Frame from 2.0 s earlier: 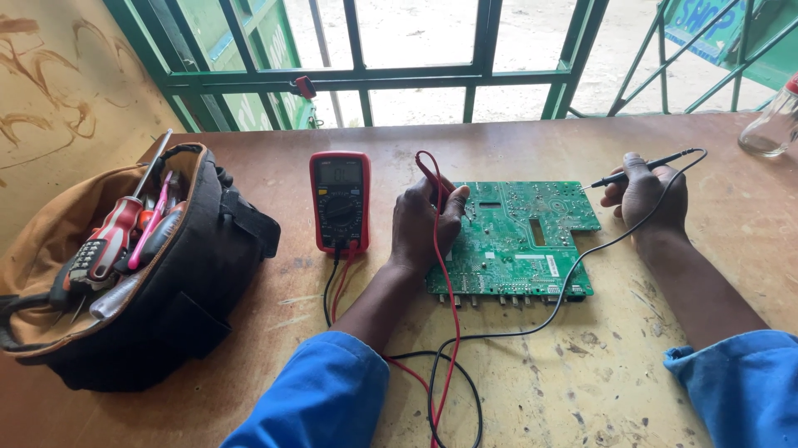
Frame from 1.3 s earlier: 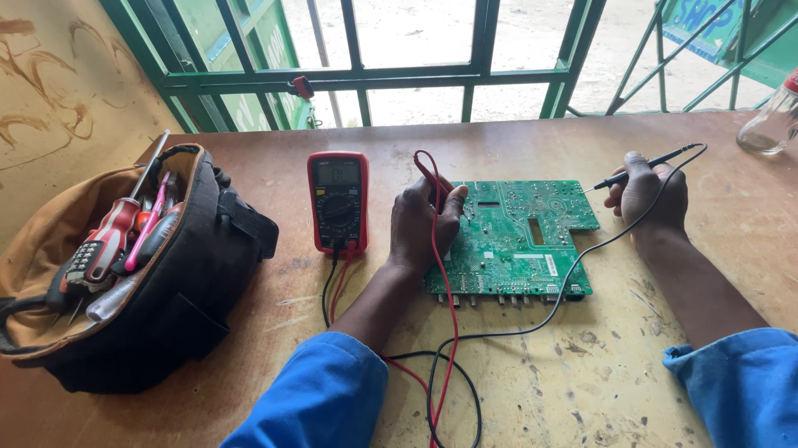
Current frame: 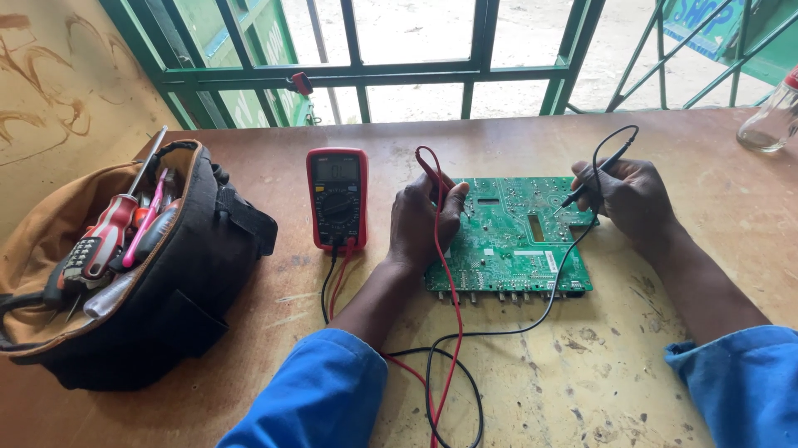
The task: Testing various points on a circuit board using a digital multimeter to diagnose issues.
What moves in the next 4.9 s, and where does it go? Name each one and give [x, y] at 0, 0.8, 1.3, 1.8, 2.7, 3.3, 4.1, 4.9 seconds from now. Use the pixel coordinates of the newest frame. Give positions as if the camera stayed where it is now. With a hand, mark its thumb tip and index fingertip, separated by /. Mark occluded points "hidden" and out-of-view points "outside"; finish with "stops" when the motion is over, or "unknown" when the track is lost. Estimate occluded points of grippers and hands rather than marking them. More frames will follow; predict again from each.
right hand: [578, 165]/[573, 187] [580, 168]/[579, 194] [575, 181]/[577, 199] [576, 181]/[578, 201] [575, 184]/[571, 197] [573, 178]/[572, 194] [573, 187]/[570, 196] [565, 183]/[560, 193]

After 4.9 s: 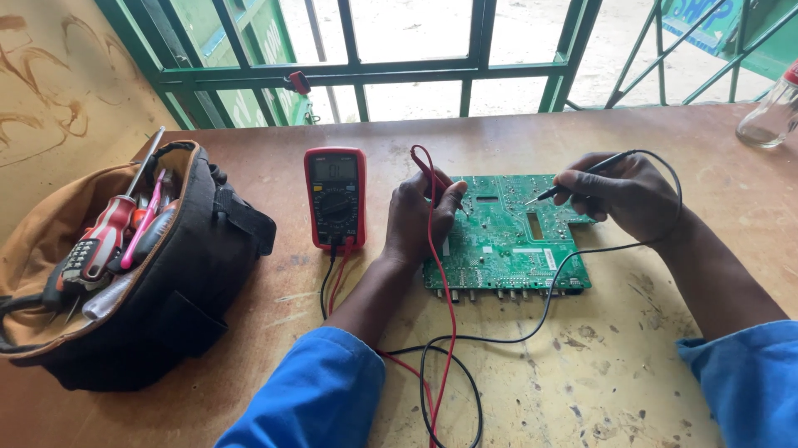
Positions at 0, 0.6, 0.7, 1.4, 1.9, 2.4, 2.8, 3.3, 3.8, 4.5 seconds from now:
black multimeter probe: [577, 178] [542, 227] [543, 229] [531, 222] [535, 225] [543, 201] stops
red multimeter probe: [440, 183] [440, 182] [440, 182] [440, 181] [441, 182] [440, 181] [438, 182] [398, 173] stops
left hand: [463, 185]/[456, 192] [465, 186]/[457, 192] [465, 185]/[457, 192] [465, 184]/[457, 190] [467, 183]/[461, 190] [466, 182]/[460, 190] [465, 179]/[459, 189] [410, 159]/[423, 169] [417, 162]/[424, 168] [417, 162]/[423, 173]
right hand: [563, 179]/[558, 190] [519, 247]/[526, 252] [520, 248]/[530, 252] [512, 231]/[512, 238] [514, 240]/[521, 245] [521, 204]/[522, 211] stops

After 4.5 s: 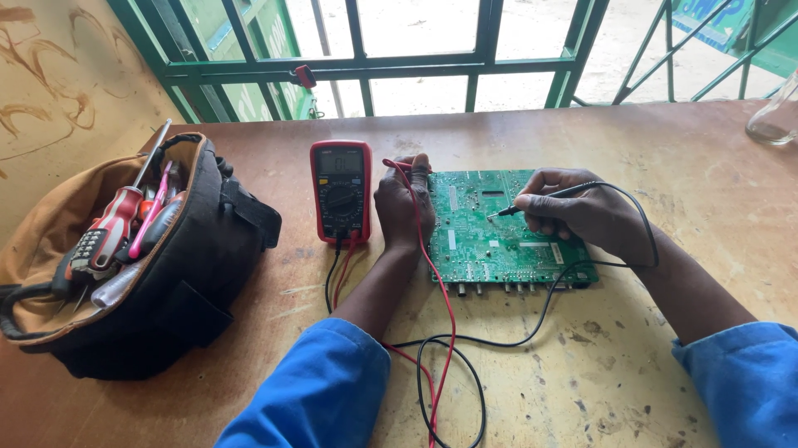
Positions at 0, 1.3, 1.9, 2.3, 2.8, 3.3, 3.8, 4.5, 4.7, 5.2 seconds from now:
black multimeter probe: [545, 198] [545, 199] [544, 201] [529, 192] [527, 192] [529, 191] [529, 191] [528, 192] [528, 192] [518, 192]
right hand: [522, 203]/[525, 210] [524, 206]/[526, 213] [522, 206]/[521, 206] [521, 200]/[510, 191] [515, 198]/[507, 187] [514, 196]/[506, 187] [515, 197]/[506, 187] [514, 195]/[505, 188] [515, 196]/[505, 188] [499, 197]/[496, 189]

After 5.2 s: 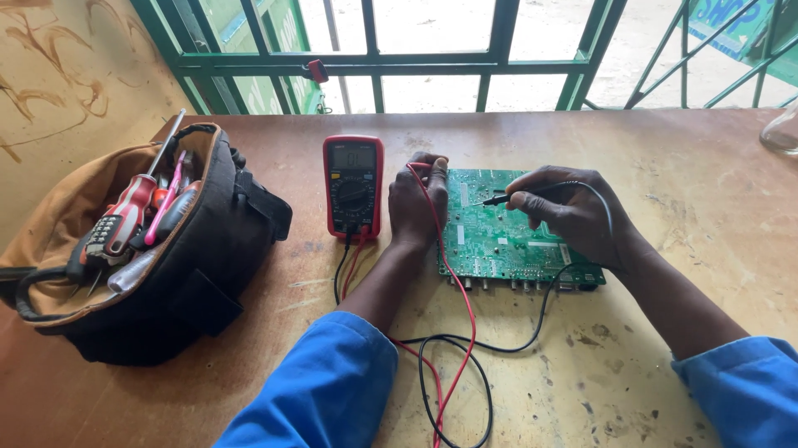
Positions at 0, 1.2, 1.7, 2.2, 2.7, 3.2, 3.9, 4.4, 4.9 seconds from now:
black multimeter probe: [529, 192] [507, 209] [509, 210] [508, 210] [510, 208] [542, 214] stops
right hand: [509, 197]/[506, 189] [498, 221]/[484, 211] [498, 221]/[484, 213] [496, 220]/[484, 213] [498, 217]/[486, 210] [528, 218]/[522, 223] [521, 224]/[517, 228] [523, 223]/[521, 231] [524, 226]/[524, 233]

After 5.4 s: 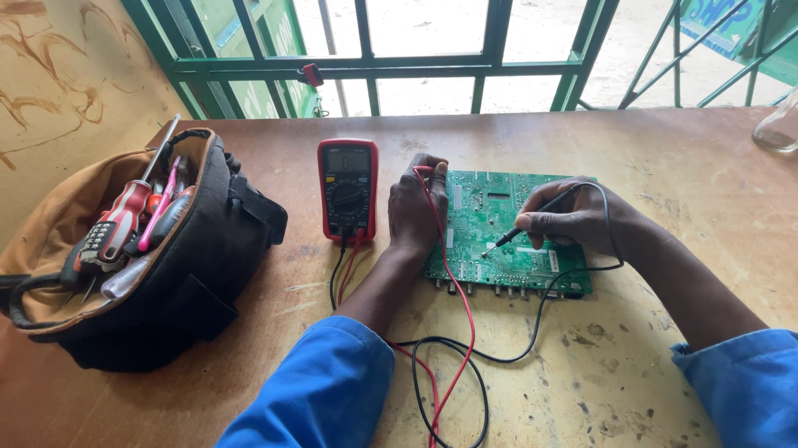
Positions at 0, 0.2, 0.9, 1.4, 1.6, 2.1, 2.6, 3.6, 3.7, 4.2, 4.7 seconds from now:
black multimeter probe: [536, 215] [536, 215] [536, 215] [535, 216] [534, 217] [535, 216] [533, 216] [533, 215] [533, 215] [534, 214] [550, 193]
red multimeter probe: [426, 169] [426, 170] [429, 170] [429, 171] [430, 171] [430, 172] [430, 171] [431, 173] [432, 173] [432, 168] [463, 171]
left hand: [440, 163]/[448, 166] [440, 163]/[448, 165] [443, 165]/[450, 167] [444, 165]/[450, 167] [443, 165]/[451, 167] [444, 166]/[451, 167] [443, 165]/[451, 167] [445, 165]/[453, 166] [444, 166]/[452, 167] [447, 162]/[450, 165] [485, 169]/[483, 176]
right hand: [519, 226]/[520, 233] [517, 226]/[521, 233] [518, 226]/[522, 234] [517, 229]/[520, 234] [518, 228]/[520, 233] [517, 227]/[519, 231] [517, 225]/[514, 230] [517, 223]/[511, 227] [517, 222]/[511, 226] [519, 219]/[514, 228] [529, 201]/[526, 200]

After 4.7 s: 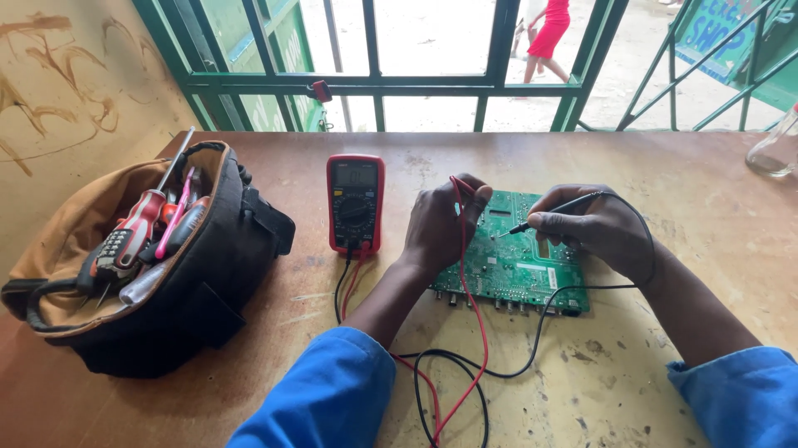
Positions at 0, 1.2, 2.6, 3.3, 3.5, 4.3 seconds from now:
left hand: [488, 188]/[487, 194] [507, 206]/[505, 208] [497, 200]/[496, 204] [489, 191]/[490, 202] [488, 196]/[488, 207] [488, 198]/[485, 203]
right hand: [531, 220]/[528, 219] [528, 214]/[528, 219] [529, 207]/[524, 213] [530, 205]/[522, 212] [531, 202]/[523, 207] [531, 212]/[524, 221]

